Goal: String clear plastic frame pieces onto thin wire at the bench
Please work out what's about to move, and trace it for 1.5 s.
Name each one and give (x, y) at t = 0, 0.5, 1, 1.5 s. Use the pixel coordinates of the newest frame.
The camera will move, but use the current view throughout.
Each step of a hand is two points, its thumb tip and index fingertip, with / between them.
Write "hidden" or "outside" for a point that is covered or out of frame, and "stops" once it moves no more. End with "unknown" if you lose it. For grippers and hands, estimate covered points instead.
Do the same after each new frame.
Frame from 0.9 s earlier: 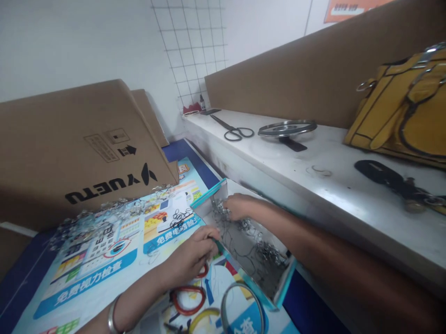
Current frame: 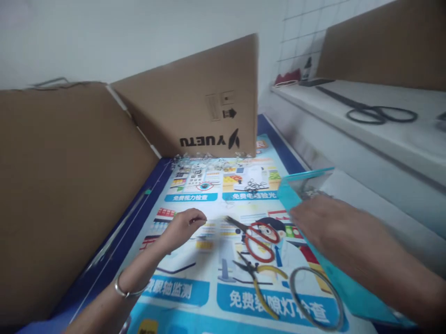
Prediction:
left hand: (204, 221)/(206, 224) (184, 238)/(191, 241) (174, 227)/(178, 231) (177, 231)/(181, 233)
right hand: (293, 234)/(285, 235) (205, 235)/(200, 234) (207, 232)/(205, 237) (198, 230)/(200, 239)

